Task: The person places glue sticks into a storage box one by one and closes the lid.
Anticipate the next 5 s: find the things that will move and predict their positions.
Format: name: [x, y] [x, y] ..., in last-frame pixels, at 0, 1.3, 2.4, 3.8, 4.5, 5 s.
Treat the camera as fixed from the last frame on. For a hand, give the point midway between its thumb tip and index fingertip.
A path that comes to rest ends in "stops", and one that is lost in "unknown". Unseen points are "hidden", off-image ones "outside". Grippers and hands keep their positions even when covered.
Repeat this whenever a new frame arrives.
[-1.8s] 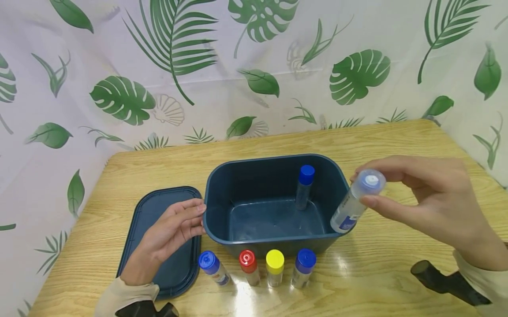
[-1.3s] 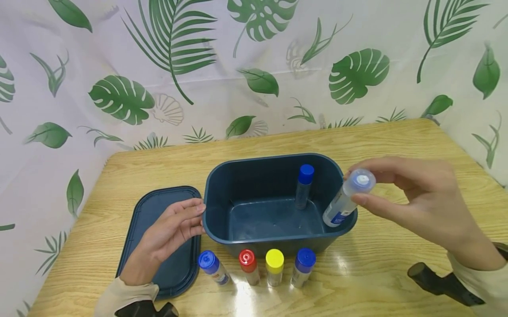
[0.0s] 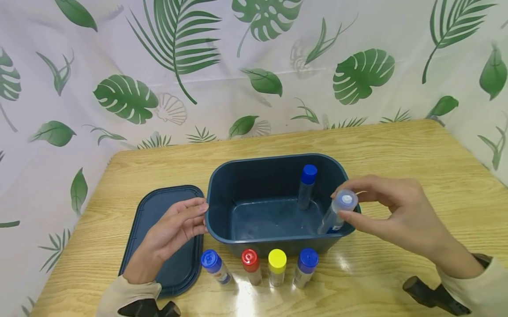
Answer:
glue stick with translucent cap: [337, 212] [325, 218] [312, 223] [323, 224] [316, 223] [317, 223]
right hand: [341, 202] [329, 211] [311, 214] [322, 221] [315, 217] [340, 190]

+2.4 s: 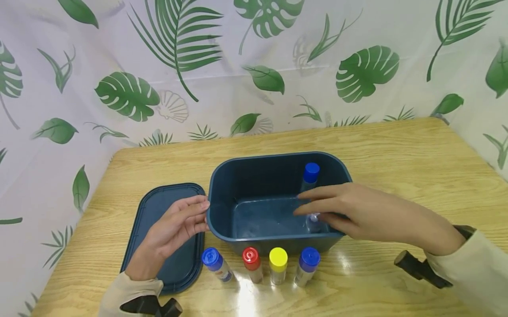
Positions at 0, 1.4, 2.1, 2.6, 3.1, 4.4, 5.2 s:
glue stick with translucent cap: [314, 222] [325, 223] [318, 222] stops
right hand: [313, 213] [324, 220] [317, 216] [343, 189] [359, 175] [354, 186] [354, 186]

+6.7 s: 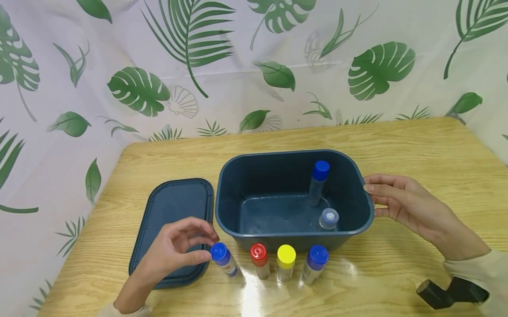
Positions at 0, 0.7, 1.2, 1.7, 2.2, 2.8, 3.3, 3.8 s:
glue stick with blue cap: [225, 260] [225, 260] [224, 256] [222, 252] [222, 253] [223, 248] [223, 245] [224, 241]
left hand: [223, 235] [232, 245] [231, 242] [229, 239] [229, 239] [230, 234] [229, 231] [230, 226]

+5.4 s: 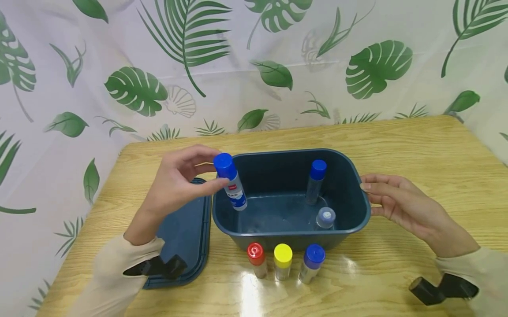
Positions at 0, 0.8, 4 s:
glue stick with blue cap: [231, 182] [249, 185] [253, 186]
left hand: [235, 169] [256, 177] [233, 217]

